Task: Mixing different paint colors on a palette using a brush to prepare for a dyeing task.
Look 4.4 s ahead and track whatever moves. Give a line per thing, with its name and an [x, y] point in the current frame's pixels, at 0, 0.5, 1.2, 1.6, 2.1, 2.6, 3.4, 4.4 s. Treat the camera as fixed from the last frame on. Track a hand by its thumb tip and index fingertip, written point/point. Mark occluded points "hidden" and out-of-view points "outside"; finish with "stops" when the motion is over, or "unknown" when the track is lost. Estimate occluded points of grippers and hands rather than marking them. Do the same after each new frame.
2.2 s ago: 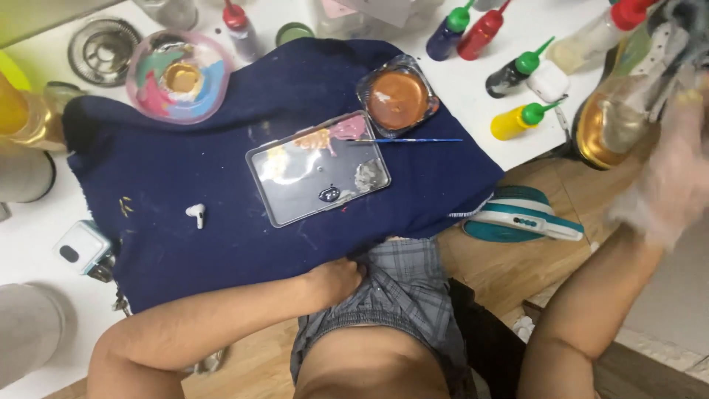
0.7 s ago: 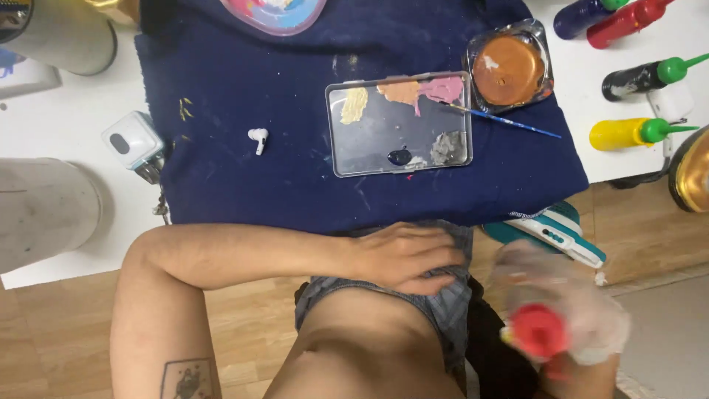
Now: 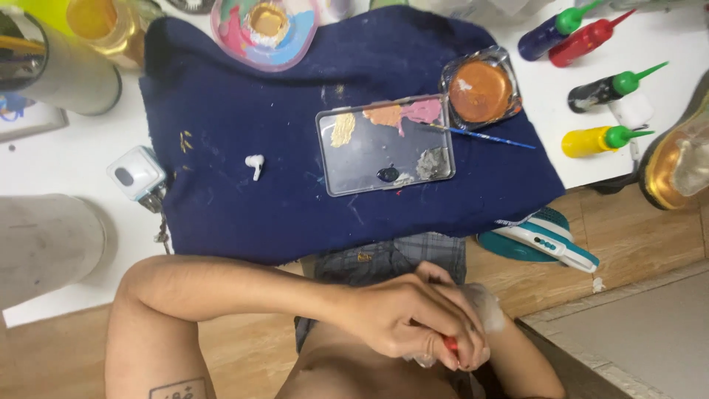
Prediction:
clear plastic squeeze bottle: [488, 293] [467, 281] [529, 176] [505, 166] [503, 171] [504, 166] stops
red nozzle cap: [451, 346] [452, 284] [435, 290] [430, 294] [431, 300] [431, 303] stops
left hand: [454, 362]/[454, 371] [471, 295]/[462, 299] [429, 288]/[423, 280] [419, 276]/[414, 277] [427, 275]/[412, 282] [427, 275]/[412, 284] [424, 276]/[410, 285] [426, 281]/[413, 287]
right hand: [356, 306]/[346, 277] [427, 278]/[447, 251] [502, 163]/[544, 119] [495, 132]/[513, 127] [490, 140]/[512, 127] [491, 137]/[513, 117] [552, 111]/[521, 115] [529, 125]/[519, 108]

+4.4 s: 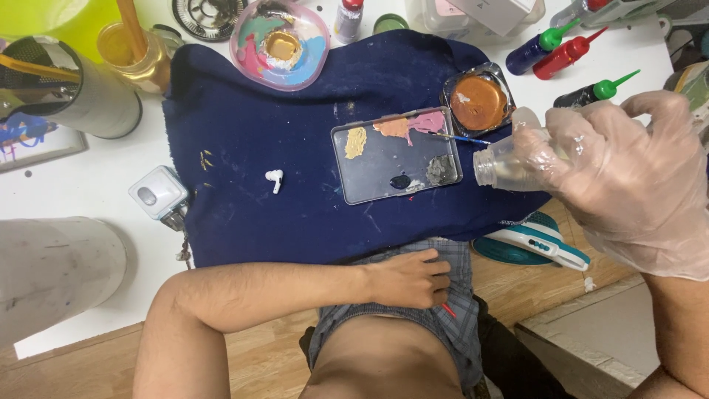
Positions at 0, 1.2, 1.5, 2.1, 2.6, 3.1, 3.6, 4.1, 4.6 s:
clear plastic squeeze bottle: [521, 162] [530, 163] [531, 163] [529, 161] [535, 156] [535, 156] [529, 157] [526, 157] [522, 156]
right hand: [539, 127]/[529, 112] [490, 173]/[532, 107] [517, 151]/[533, 111] [506, 166]/[530, 110] [556, 124]/[537, 104] [534, 140]/[534, 104] [525, 141]/[527, 103] [480, 174]/[522, 107] [514, 144]/[518, 106]

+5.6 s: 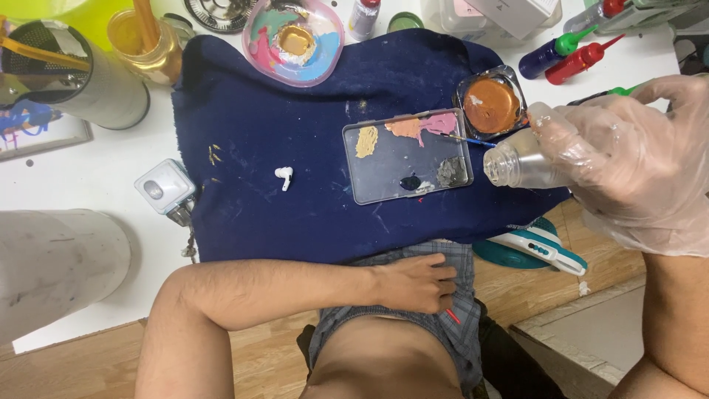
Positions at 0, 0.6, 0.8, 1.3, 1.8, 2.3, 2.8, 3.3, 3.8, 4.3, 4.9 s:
clear plastic squeeze bottle: [534, 160] [526, 156] [520, 155] [513, 156] [510, 157] [509, 157] [508, 163] [519, 166] [514, 190] [512, 180] [478, 163]
red nozzle cap: [451, 315] [451, 315] [453, 317] [453, 317] [454, 317] [454, 317] [454, 315] [455, 317] [458, 319] [431, 160] [432, 133]
left hand: [436, 289]/[428, 297] [435, 290]/[427, 296] [438, 289]/[428, 296] [442, 293]/[431, 296] [439, 290]/[430, 296] [438, 288]/[430, 296] [438, 292]/[432, 296] [441, 291]/[432, 296] [458, 296]/[447, 301] [462, 176]/[459, 168] [469, 129]/[457, 128]
right hand: [492, 162]/[533, 111] [555, 117]/[532, 108] [529, 122]/[534, 119] [508, 140]/[526, 118] [538, 116]/[514, 111] [492, 134]/[507, 107] [482, 155]/[507, 122] [489, 195]/[494, 154] [503, 209]/[479, 175] [501, 194]/[477, 147] [447, 177]/[489, 124]

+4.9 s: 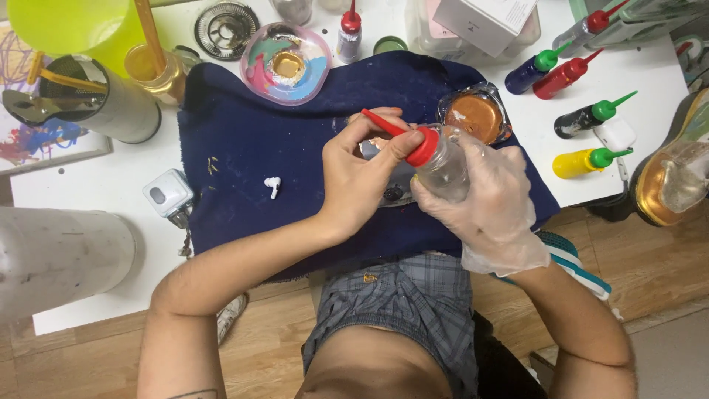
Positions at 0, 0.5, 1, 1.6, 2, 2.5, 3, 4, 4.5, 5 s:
clear plastic squeeze bottle: [443, 170] [449, 200] [548, 139] [634, 85] stops
red nozzle cap: [419, 144] [422, 181] [514, 139] [687, 60] stops
thin blue paintbrush: [471, 156] [471, 156] [471, 156] [471, 156] [471, 158] [469, 171] [474, 219] [477, 203] [480, 198] [479, 196]
left hand: [418, 135]/[411, 135] [435, 164]/[432, 165] [460, 315]/[457, 305] outside [390, 302]/[379, 310] [396, 293]/[387, 298] [396, 295]/[389, 300] [402, 295]/[399, 301] stops
right hand: [416, 183]/[452, 132] [424, 223]/[425, 181] outside/[708, 100] [639, 83]/[663, 71] [493, 174]/[503, 155] [487, 159]/[489, 157] [484, 247]/[477, 231] [479, 192]/[463, 197] stops

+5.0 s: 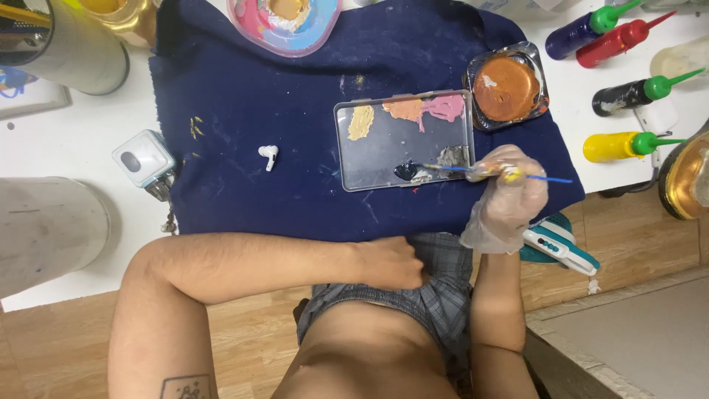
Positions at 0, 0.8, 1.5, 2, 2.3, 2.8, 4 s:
right hand: [506, 176]/[489, 175] [503, 177]/[481, 179] [499, 173]/[479, 177] [491, 177]/[473, 179] [490, 177]/[471, 177] [496, 175]/[480, 173] [493, 174]/[481, 172]

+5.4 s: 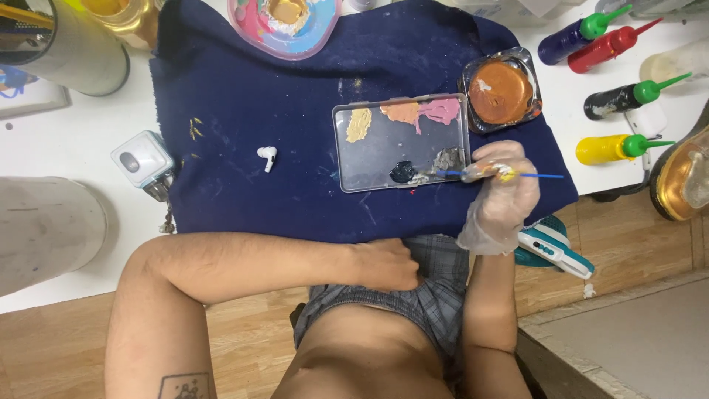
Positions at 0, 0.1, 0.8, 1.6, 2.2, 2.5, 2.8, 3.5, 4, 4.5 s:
thin blue paintbrush: [492, 174] [481, 173] [468, 178] [489, 180] [471, 180] [480, 179] [484, 177] [482, 173] [489, 173] [480, 174]
right hand: [496, 178]/[481, 176] [492, 180]/[481, 176] [481, 181]/[468, 177] [490, 186]/[474, 183] [485, 185]/[465, 182] [486, 184]/[467, 182] [491, 182]/[471, 179] [483, 163]/[471, 171] [492, 164]/[475, 171] [486, 169]/[470, 173]

